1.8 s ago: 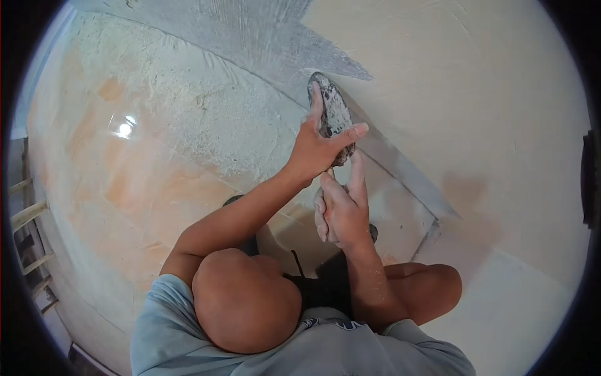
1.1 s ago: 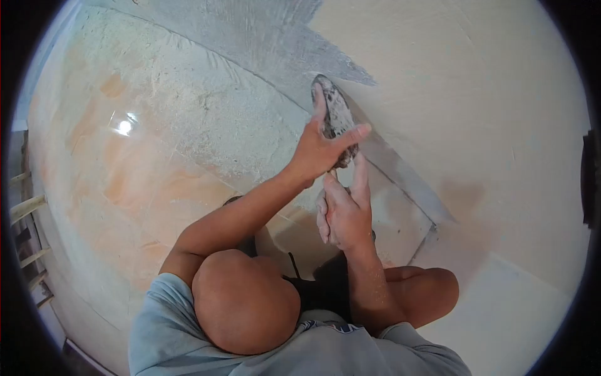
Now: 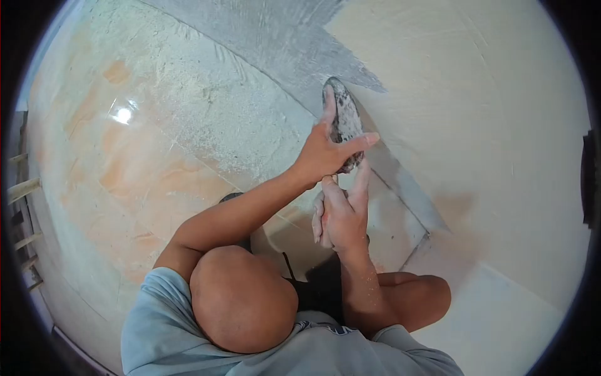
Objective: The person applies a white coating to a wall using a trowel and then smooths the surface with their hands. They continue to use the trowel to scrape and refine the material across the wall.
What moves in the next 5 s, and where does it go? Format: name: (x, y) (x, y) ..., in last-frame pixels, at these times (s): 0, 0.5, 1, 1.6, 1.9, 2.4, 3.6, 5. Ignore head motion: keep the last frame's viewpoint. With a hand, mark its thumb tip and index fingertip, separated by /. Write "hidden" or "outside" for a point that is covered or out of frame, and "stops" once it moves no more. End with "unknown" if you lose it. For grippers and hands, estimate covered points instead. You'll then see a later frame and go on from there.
left hand: (376, 140)/(327, 96) (371, 140)/(326, 93) (366, 132)/(323, 98) stops
right hand: (333, 181)/(353, 154) (327, 178)/(351, 153) (331, 180)/(352, 150) (322, 171)/(344, 143) (326, 176)/(349, 148) (326, 172)/(349, 146) stops

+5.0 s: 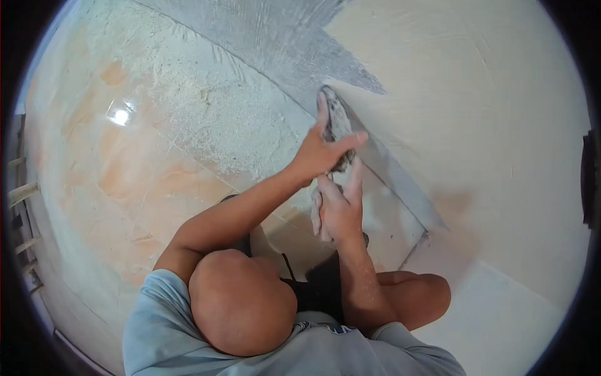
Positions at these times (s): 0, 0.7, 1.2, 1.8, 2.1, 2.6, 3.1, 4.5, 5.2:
metal trowel with wooden handle: (340, 133) (340, 133) (341, 133) (389, 198) (398, 214) (379, 216) (363, 237) (344, 171) (366, 162)
left hand: (361, 134)/(318, 101) (364, 137)/(319, 100) (365, 138)/(318, 97) (379, 124)/(368, 72) (373, 112)/(373, 75) (348, 93)/(348, 59) (280, 47)/(262, 32) (294, 125)/(315, 113) (369, 131)/(341, 112)
right hand: (325, 173)/(345, 147) (324, 175)/(344, 148) (323, 173)/(345, 147) (389, 243)/(405, 206) (391, 252)/(404, 221) (378, 246)/(388, 215) (381, 252)/(386, 242) (358, 167)/(344, 156) (382, 160)/(381, 122)

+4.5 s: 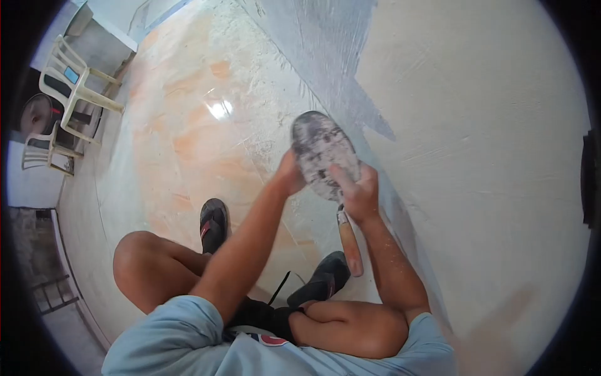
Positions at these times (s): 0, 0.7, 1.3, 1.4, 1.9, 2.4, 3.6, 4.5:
metal trowel with wooden handle: (331, 174) (355, 180) (358, 178) (358, 176) (360, 179) (358, 169) (361, 171) (364, 170)
left hand: (305, 131)/(330, 136) (363, 156)/(356, 146) (363, 152)/(361, 149) (364, 152)/(359, 148) (367, 151)/(363, 150) (360, 146)/(363, 149) (361, 143)/(363, 146) (368, 149)/(364, 150)
right hand: (333, 166)/(330, 160) (359, 173)/(366, 146) (360, 169)/(367, 143) (363, 168)/(368, 142) (363, 166)/(370, 136) (357, 162)/(373, 138) (360, 155)/(373, 133) (361, 160)/(376, 138)

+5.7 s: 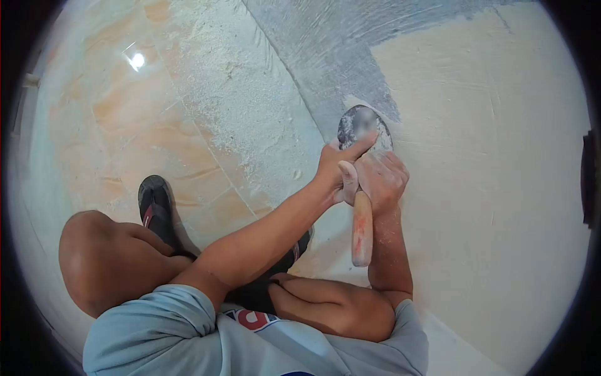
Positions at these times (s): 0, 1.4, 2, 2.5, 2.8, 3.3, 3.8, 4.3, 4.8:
metal trowel with wooden handle: (363, 152) (362, 149) (361, 146) (368, 152) (368, 150) (367, 149) (361, 141) (376, 156) (367, 146)
left hand: (374, 132)/(362, 141) (367, 130)/(365, 143) (364, 128)/(363, 142) (370, 133)/(366, 144) (370, 128)/(365, 144) (365, 127)/(368, 145) (366, 124)/(370, 141) (379, 129)/(379, 146) (373, 126)/(373, 142)
right hand: (338, 161)/(358, 175) (341, 160)/(356, 171) (347, 154)/(359, 171) (349, 163)/(366, 179) (347, 158)/(364, 175) (346, 161)/(360, 173) (348, 152)/(361, 167) (354, 168)/(367, 180) (349, 163)/(363, 177)

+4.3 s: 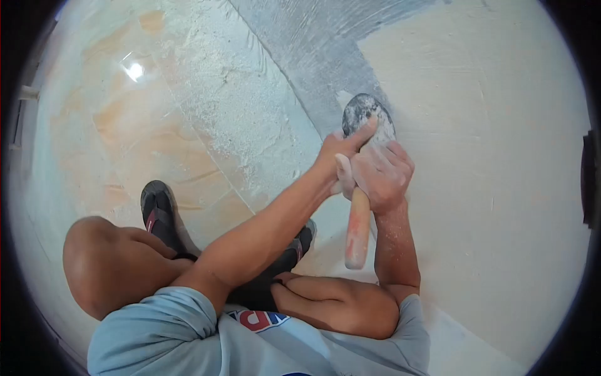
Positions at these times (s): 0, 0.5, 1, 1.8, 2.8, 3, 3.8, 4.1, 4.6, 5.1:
metal trowel with wooden handle: (366, 143) (356, 134) (372, 143) (382, 153) (350, 127) (357, 134) (365, 146) (365, 147) (359, 142) (353, 139)
left hand: (369, 114)/(372, 134) (362, 112)/(367, 132) (378, 120)/(372, 135) (391, 124)/(384, 135) (364, 107)/(364, 128) (375, 121)/(357, 143) (374, 126)/(363, 148) (373, 126)/(365, 146) (370, 124)/(367, 145) (362, 121)/(359, 142)
right hand: (339, 156)/(355, 170) (334, 152)/(352, 167) (345, 150)/(365, 173) (348, 166)/(374, 194) (323, 144)/(343, 154) (325, 158)/(347, 169) (337, 159)/(348, 178) (335, 164)/(353, 183) (322, 157)/(341, 175) (317, 154)/(336, 171)

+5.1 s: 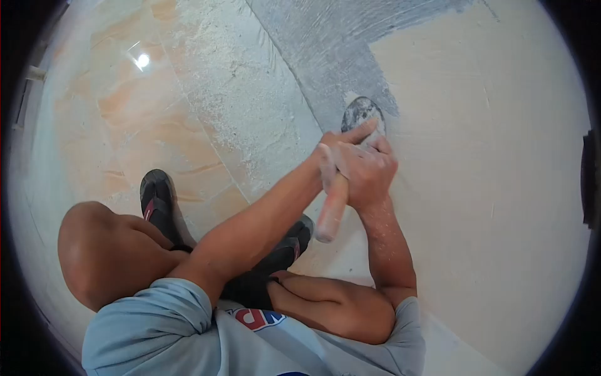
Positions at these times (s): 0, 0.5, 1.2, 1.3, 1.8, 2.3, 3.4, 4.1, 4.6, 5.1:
metal trowel with wooden handle: (360, 138) (367, 146) (357, 135) (352, 132) (353, 135) (357, 135) (355, 136) (344, 128) (356, 133) (358, 135)
left hand: (369, 121)/(365, 143) (370, 130)/(369, 144) (368, 112)/(371, 134) (362, 111)/(368, 133) (360, 116)/(363, 134) (359, 109)/(363, 134) (360, 119)/(359, 138) (363, 109)/(368, 129) (382, 129)/(374, 147) (385, 135)/(374, 147)
right hand: (323, 149)/(342, 167) (335, 157)/(352, 178) (330, 146)/(339, 156) (317, 143)/(339, 158) (320, 144)/(331, 155) (316, 142)/(337, 159) (322, 141)/(342, 160) (318, 138)/(327, 145) (312, 154)/(331, 162) (313, 158)/(331, 165)

